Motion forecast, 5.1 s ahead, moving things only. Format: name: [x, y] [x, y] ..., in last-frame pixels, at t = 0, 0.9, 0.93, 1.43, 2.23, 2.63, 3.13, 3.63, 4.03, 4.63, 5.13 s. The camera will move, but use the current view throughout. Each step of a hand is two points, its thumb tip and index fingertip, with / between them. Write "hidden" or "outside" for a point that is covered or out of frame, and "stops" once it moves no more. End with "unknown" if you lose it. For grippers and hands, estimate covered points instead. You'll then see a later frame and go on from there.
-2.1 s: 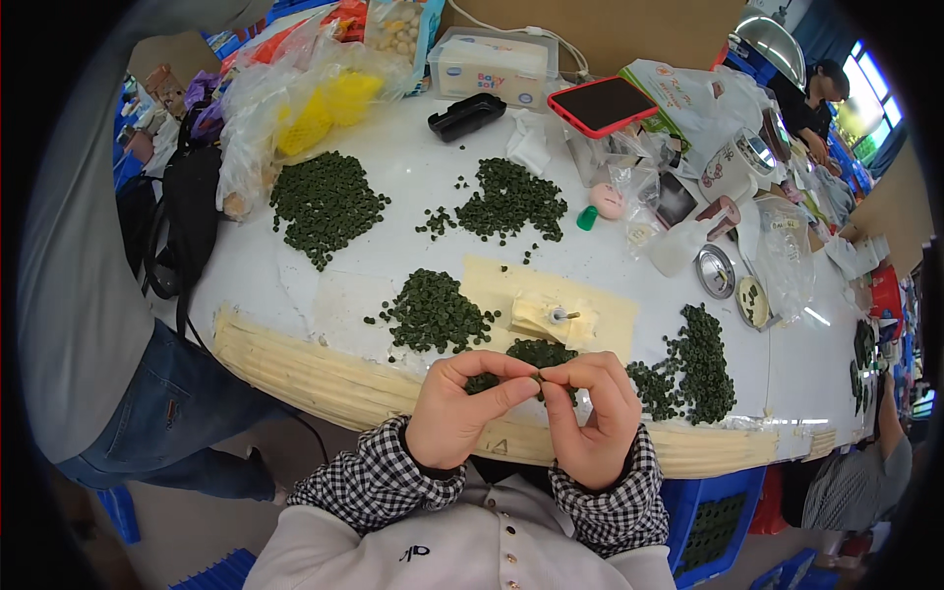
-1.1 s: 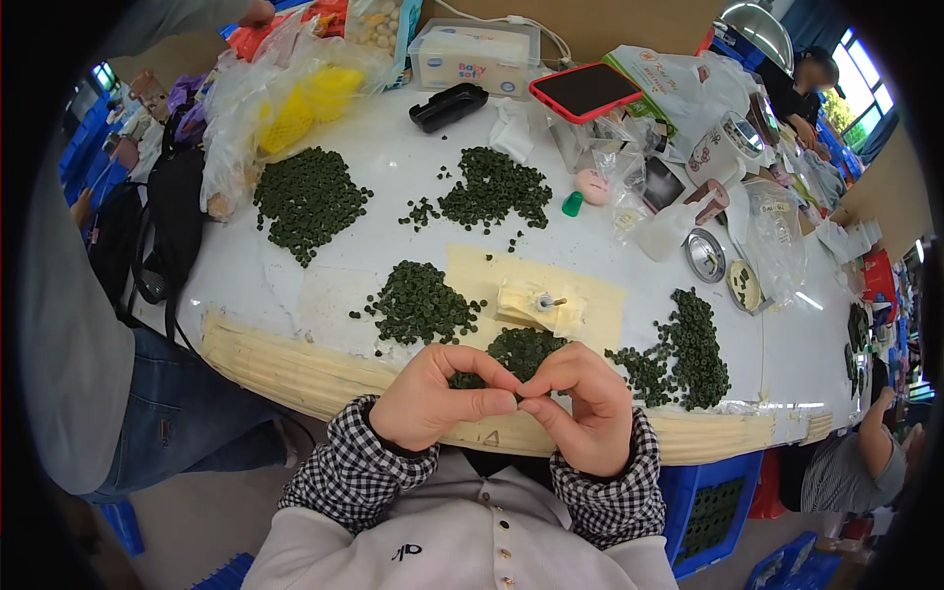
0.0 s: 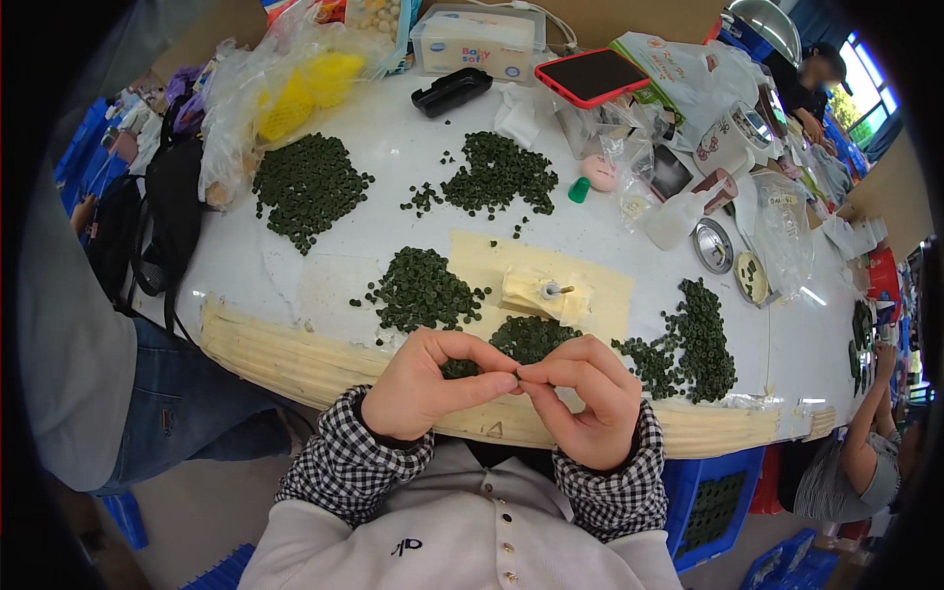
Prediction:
handful of small dark green plastic parts: [459, 369] [464, 369] [464, 369] [466, 372] [461, 371] [459, 373] [464, 377] [457, 370] [424, 356] [380, 337] [407, 354]
small dark green plastic cap: [518, 378] [524, 379] [525, 379] [526, 381] [521, 374] [520, 372] [522, 373] [516, 365] [427, 314] hidden hidden
left hand: [505, 381]/[515, 374] [511, 386]/[515, 376] [511, 386]/[514, 377] [511, 382]/[518, 380] [508, 376]/[520, 374] [507, 376]/[518, 375] [510, 377]/[520, 370] [497, 366]/[510, 364] [408, 319]/[423, 314] [382, 295]/[403, 292] [406, 307]/[433, 312]

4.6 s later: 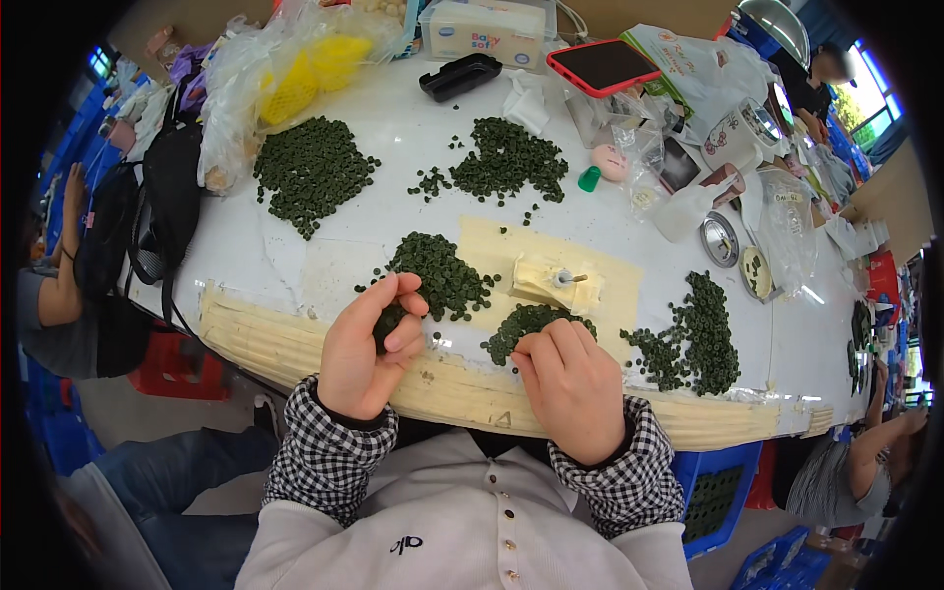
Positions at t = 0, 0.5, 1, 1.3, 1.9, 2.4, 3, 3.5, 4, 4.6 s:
handful of small dark green plastic parts: [386, 324] [415, 342] [421, 356] [411, 373] [443, 358] [471, 345] [476, 356] [481, 362] [482, 360] hidden
small dark green plastic cap: hidden hidden hidden hidden hidden [517, 341] [528, 358] [532, 359] [535, 354] [537, 377]
left hand: [389, 281]/[410, 278] [415, 294]/[443, 299] [429, 311]/[454, 306] [433, 317]/[458, 316] [465, 339]/[492, 330] [501, 346]/[521, 322] [510, 359]/[522, 345] [513, 356]/[523, 359] [512, 348]/[521, 358] [521, 361]/[529, 376]
right hand: [525, 358]/[535, 353] [523, 379]/[532, 371] [539, 377]/[545, 370] [543, 403]/[541, 383] [535, 384]/[545, 380] [554, 361]/[549, 342] [547, 370]/[547, 351] [546, 371]/[547, 356] [550, 367]/[549, 347] [543, 384]/[553, 370]

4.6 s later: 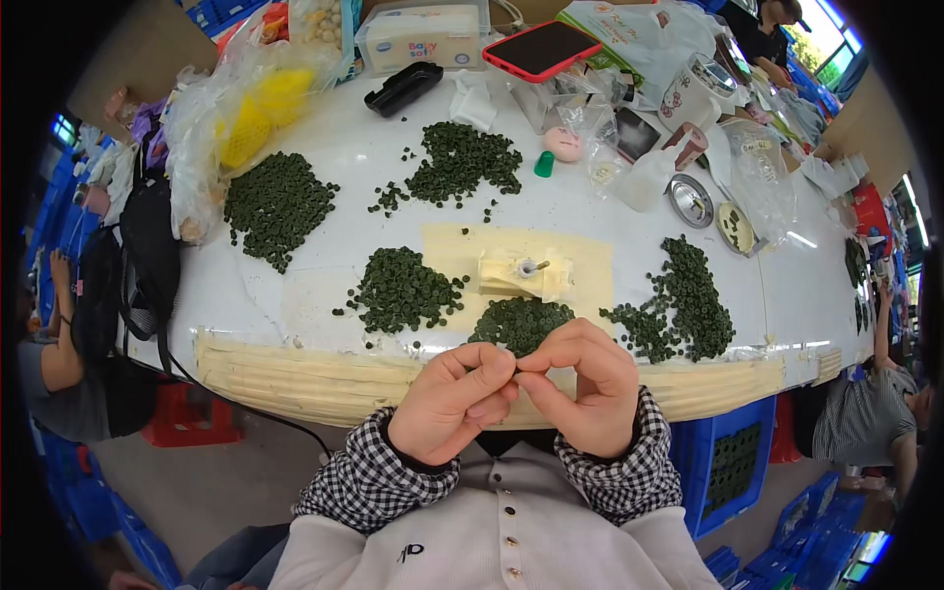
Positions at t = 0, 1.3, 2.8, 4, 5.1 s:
handful of small dark green plastic parts: hidden [458, 376] [396, 357] hidden [459, 366]
left hand: [498, 357]/[509, 370] [500, 369]/[510, 364] [393, 323]/[419, 302] [461, 353]/[479, 325] [487, 361]/[504, 343]
right hand: [524, 376]/[529, 360] [533, 372]/[531, 358] [563, 344]/[557, 330] [561, 349]/[558, 335] [548, 364]/[542, 346]

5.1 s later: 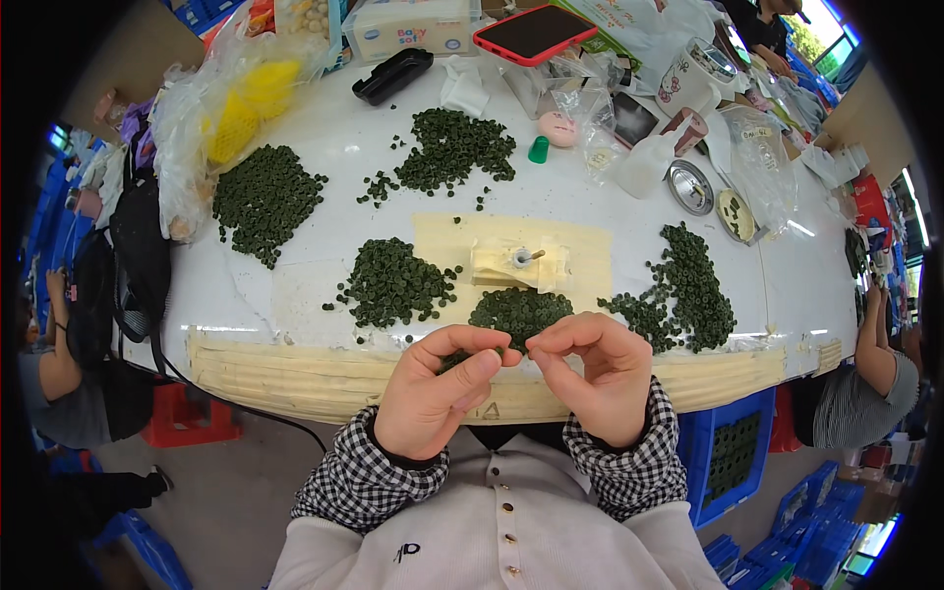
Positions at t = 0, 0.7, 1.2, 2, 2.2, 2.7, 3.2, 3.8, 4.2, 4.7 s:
handful of small dark green plastic parts: [453, 361] [458, 364] [454, 358] [456, 375] [455, 378] [452, 381] [453, 379] [452, 382] [412, 353] [342, 336]
small dark green plastic cap: [500, 351] [508, 355] [500, 339] [515, 367] [513, 369] [512, 375] [513, 369] [511, 370] [465, 336] hidden
left hand: [482, 355]/[499, 337] [488, 354]/[507, 347] [478, 336]/[497, 342] [497, 367]/[510, 369] [499, 369]/[510, 369] [495, 374]/[506, 377] [497, 374]/[508, 370] [498, 374]/[507, 364] [448, 341]/[456, 335] [340, 294]/[356, 283]
right hand: [544, 358]/[538, 339] [535, 358]/[531, 342] [515, 362]/[511, 339] [526, 370]/[532, 357] [523, 377]/[529, 362] [514, 380]/[529, 371] [520, 373]/[528, 365] [521, 377]/[525, 368] [527, 357]/[529, 340] [567, 353]/[570, 341]

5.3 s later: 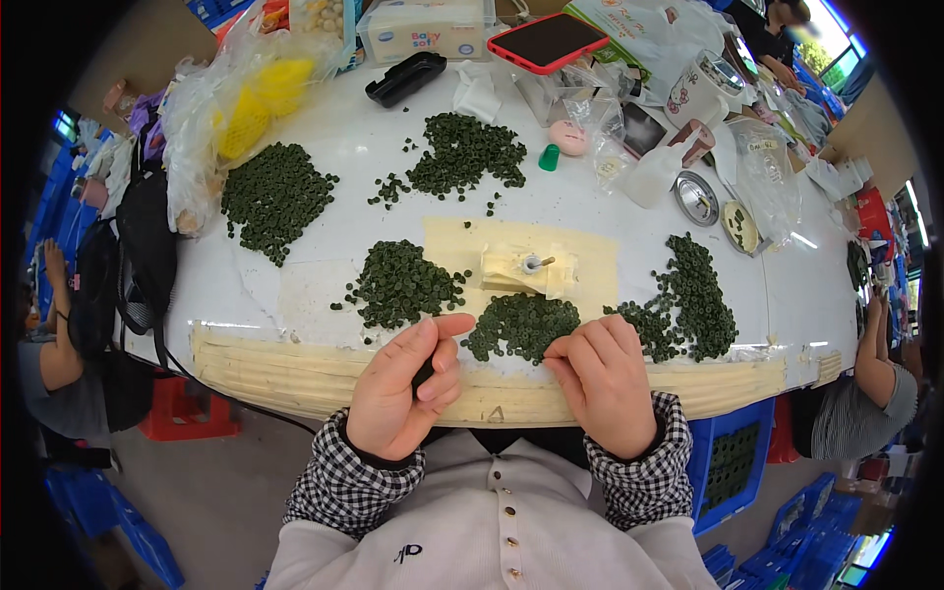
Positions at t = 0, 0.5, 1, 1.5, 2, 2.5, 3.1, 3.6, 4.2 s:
handful of small dark green plastic parts: [423, 376] [443, 363] [453, 362] [457, 367] [458, 376] [455, 378] [465, 381] [462, 394] [458, 391]
small dark green plastic cap: hidden hidden [497, 353] [503, 361] [514, 368] [512, 368] [521, 391] [520, 392] [519, 385]
left hand: [423, 322]/[463, 321] [470, 351]/[495, 340] [480, 359]/[499, 339] [487, 365]/[504, 347] [500, 382]/[502, 363] [502, 380]/[502, 363] [508, 400]/[511, 382] [507, 397]/[516, 391] [508, 391]/[514, 383]
right hand: [560, 361]/[565, 352] [565, 355]/[564, 343] [552, 362]/[547, 344] [539, 377]/[539, 364] [529, 376]/[532, 364] [529, 373]/[527, 360] [526, 399]/[529, 383] [527, 401]/[535, 386] [534, 388]/[534, 378]

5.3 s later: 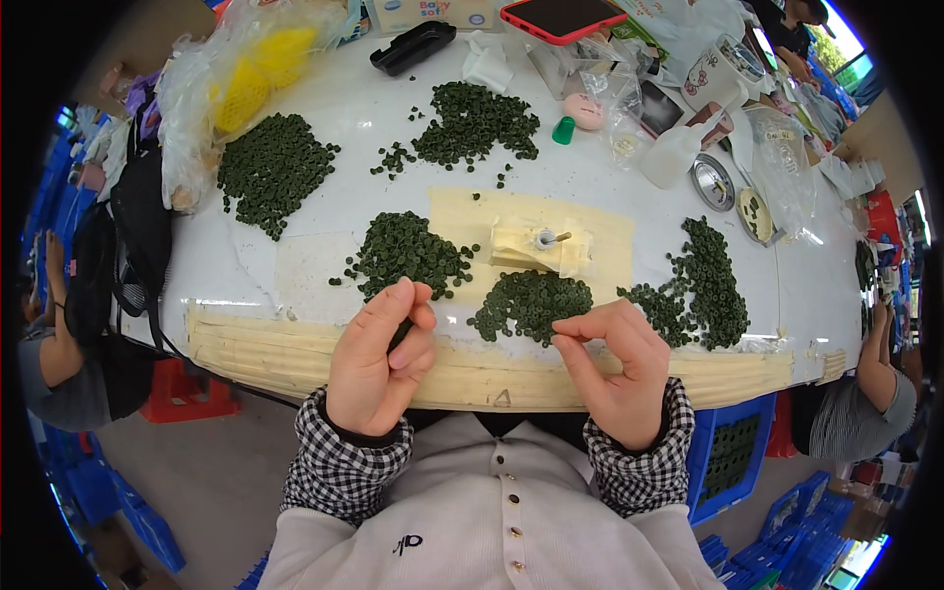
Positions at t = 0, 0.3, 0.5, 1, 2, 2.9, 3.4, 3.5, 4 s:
handful of small dark green plastic parts: [400, 333] [399, 341] [410, 347] [427, 365] [450, 369] [456, 347] stops
thin dark green disc: hidden hidden hidden hidden hidden [544, 340] [535, 350] [530, 348] [517, 342]
left hand: [397, 290]/[421, 290] [402, 293]/[425, 274] [410, 299]/[441, 286] [432, 311]/[468, 305] [467, 328]/[497, 323] [480, 342]/[497, 325] [488, 345]/[505, 324] [489, 346]/[505, 325] [483, 341]/[501, 323]
right hand: [566, 340]/[572, 329] [535, 343]/[543, 337] [513, 337]/[521, 327] [545, 326]/[546, 315] [556, 324]/[558, 309] [554, 342]/[553, 326] [548, 355]/[538, 339] [540, 358]/[537, 345] [532, 356]/[533, 342]

